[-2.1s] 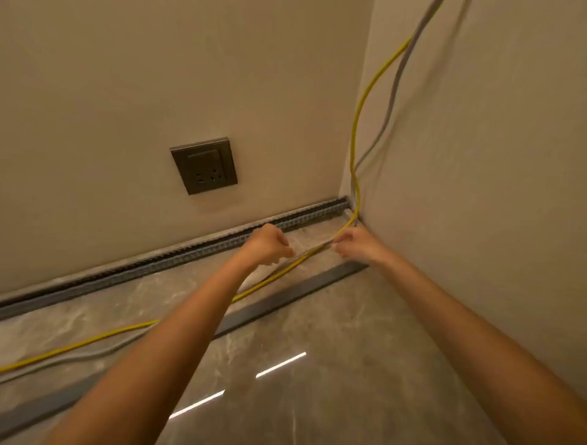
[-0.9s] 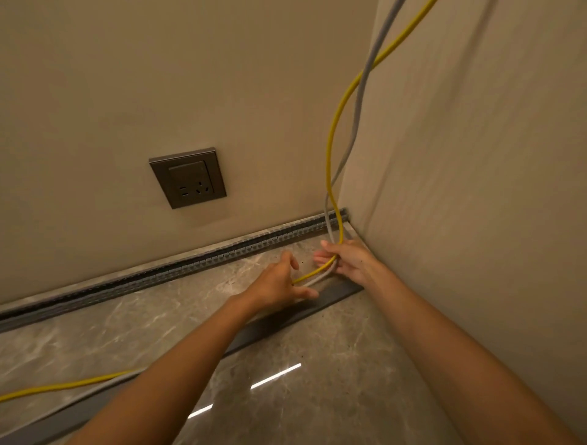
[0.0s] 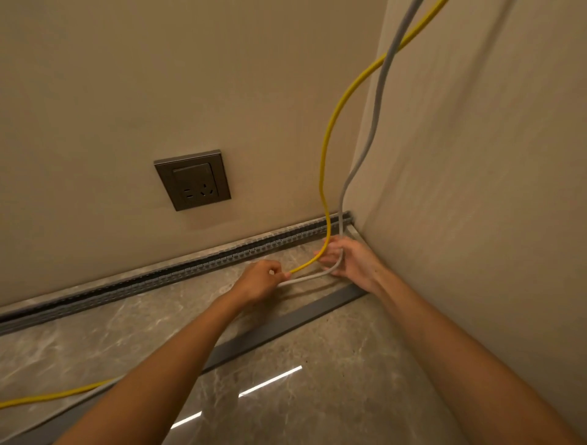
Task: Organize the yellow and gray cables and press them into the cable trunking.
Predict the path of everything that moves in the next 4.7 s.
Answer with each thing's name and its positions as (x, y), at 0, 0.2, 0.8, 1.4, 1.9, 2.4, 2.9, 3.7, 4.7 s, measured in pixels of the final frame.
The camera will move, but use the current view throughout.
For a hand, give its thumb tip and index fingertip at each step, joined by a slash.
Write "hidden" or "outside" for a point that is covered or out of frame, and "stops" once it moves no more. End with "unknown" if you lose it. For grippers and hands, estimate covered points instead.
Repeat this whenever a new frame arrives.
yellow and gray cables: (301, 271) (299, 272) (273, 271) (290, 257) (276, 246) (275, 252) (274, 252) (272, 252) (275, 256)
slotted gray cable trunking: (170, 275) (170, 275) (158, 294) (144, 287) stops
left hand: (290, 272)/(280, 286) (289, 255)/(278, 243) (236, 266)/(238, 269) (281, 259)/(267, 277) (263, 246)/(259, 251) (261, 250)/(254, 253) (263, 248)/(245, 253) (259, 252)/(251, 255) (256, 266)/(258, 260)
right hand: (327, 243)/(324, 242) (327, 237)/(324, 248) (324, 244)/(322, 246) (329, 232)/(329, 235) (348, 225)/(350, 230) (342, 233)/(342, 235) (344, 232)/(345, 233) (301, 241)/(298, 241) (301, 251)/(292, 247)

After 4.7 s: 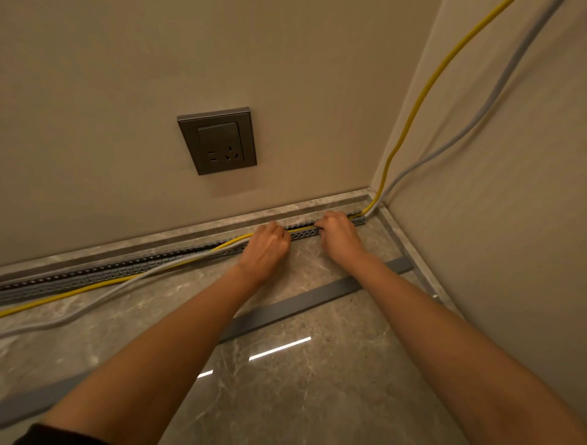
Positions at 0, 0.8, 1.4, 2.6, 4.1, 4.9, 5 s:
yellow and gray cables: (298, 230) (263, 236) (231, 236) (240, 245) (265, 223) (177, 241) (176, 241)
slotted gray cable trunking: (151, 262) (151, 262) (151, 262) (151, 262) (76, 268) outside outside
left hand: (279, 239)/(281, 233) (240, 239)/(242, 224) (192, 245)/(199, 232) (199, 277)/(205, 268) (240, 227)/(242, 224) (125, 257)/(131, 245) (123, 258)/(134, 246)
right hand: (326, 226)/(317, 222) (297, 235)/(291, 225) (264, 233)/(262, 232) (267, 248)/(260, 235) (295, 219)/(290, 211) (219, 247)/(208, 228) (219, 252)/(208, 227)

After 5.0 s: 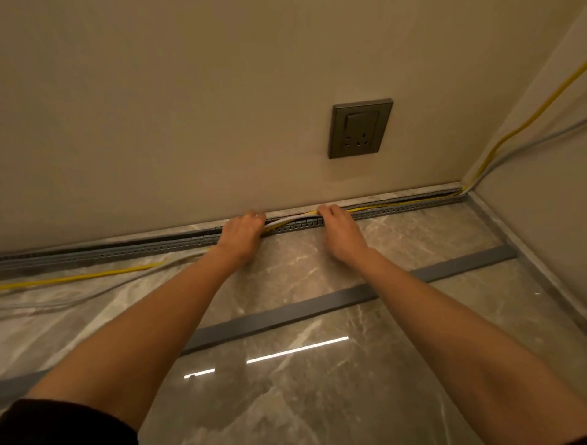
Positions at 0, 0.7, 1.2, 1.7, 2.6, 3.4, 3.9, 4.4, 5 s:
yellow and gray cables: (293, 218) (290, 217) (296, 216) (298, 217) (308, 220) (269, 227) (194, 235) stops
left hand: (252, 230)/(256, 221) (255, 226)/(259, 220) (263, 233)/(276, 218) (263, 229)/(273, 218) (273, 230)/(272, 228) (226, 234)/(231, 225) (158, 243)/(163, 231) (157, 235)/(164, 226) (174, 235)/(171, 234)
right hand: (332, 229)/(320, 208) (316, 238)/(316, 205) (318, 238)/(316, 206) (323, 241)/(317, 214) (335, 229)/(335, 211) (298, 232)/(300, 218) (221, 244)/(209, 226) (221, 243)/(215, 228) (218, 255)/(216, 225)

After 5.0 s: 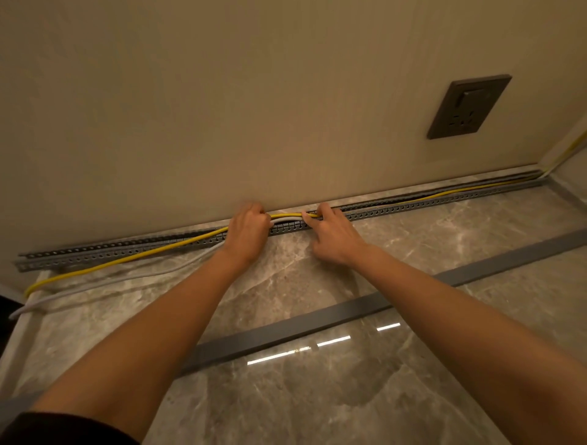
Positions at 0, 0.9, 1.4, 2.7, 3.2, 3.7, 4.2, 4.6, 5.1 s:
yellow and gray cables: (287, 216) (298, 220) (300, 222) (262, 225) (228, 227) (227, 232) (230, 233) (232, 232) (184, 240)
left hand: (266, 220)/(259, 220) (277, 221)/(280, 220) (278, 224)/(278, 223) (221, 226)/(231, 213) (201, 232)/(190, 229) (190, 231)/(199, 228) (197, 249)/(206, 239) (204, 248)/(206, 239) (136, 243)/(140, 234)
right hand: (313, 239)/(305, 209) (315, 232)/(313, 220) (319, 236)/(317, 223) (289, 237)/(286, 223) (256, 245)/(244, 221) (250, 248)/(244, 223) (249, 257)/(246, 229) (254, 259)/(250, 233) (210, 257)/(204, 235)

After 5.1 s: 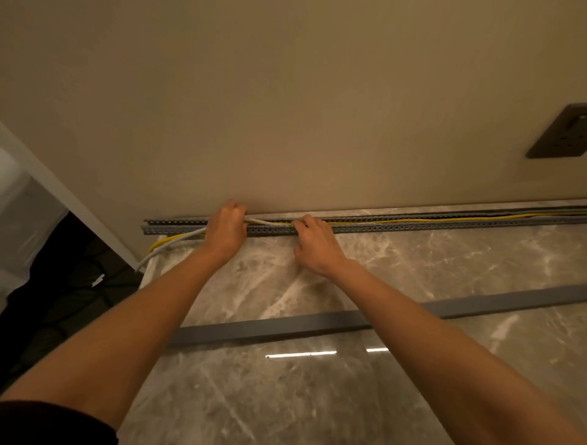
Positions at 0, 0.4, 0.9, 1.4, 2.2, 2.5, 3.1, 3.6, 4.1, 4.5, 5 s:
yellow and gray cables: (279, 225) (248, 220) (248, 223) (247, 226) (239, 224) (266, 226) (260, 226) (257, 226) (261, 227) (262, 226) (267, 226)
left hand: (240, 221)/(241, 214) (211, 224)/(223, 217) (213, 220)/(223, 216) (222, 225)/(224, 223) (201, 209)/(213, 200) (166, 216)/(146, 215) (162, 242)/(144, 258) (145, 224)/(137, 226) (149, 225)/(150, 222) (166, 221)/(170, 215) (153, 239)/(157, 234)
right hand: (301, 243)/(295, 223) (269, 239)/(264, 218) (266, 241)/(262, 220) (260, 243)/(263, 224) (255, 231)/(257, 219) (210, 228)/(201, 216) (209, 224)/(204, 224) (210, 225)/(206, 223) (211, 226)/(206, 223) (211, 233)/(202, 216) (211, 236)/(203, 216)

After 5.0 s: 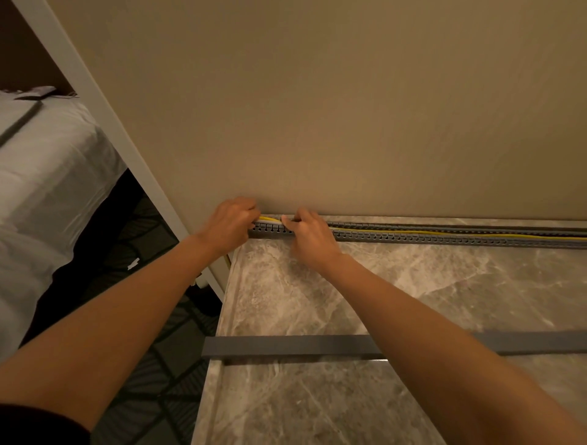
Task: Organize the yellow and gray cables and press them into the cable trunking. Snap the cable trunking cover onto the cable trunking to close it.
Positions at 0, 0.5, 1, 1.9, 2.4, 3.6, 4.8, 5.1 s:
yellow and gray cables: (356, 230) (363, 230) (368, 231) (413, 233) (482, 236) outside outside outside
flat gray trunking cover: (497, 343) (497, 343) (497, 343) (497, 343) (497, 343) (497, 343) (497, 343) (546, 322)
left hand: (235, 235)/(241, 231) (247, 234)/(248, 227) (263, 226)/(258, 220) (297, 226)/(300, 222) (432, 242)/(436, 233) outside outside outside
right hand: (294, 236)/(283, 214) (294, 240)/(284, 213) (293, 243)/(284, 212) (335, 250)/(330, 220) (487, 254)/(479, 232) outside outside outside

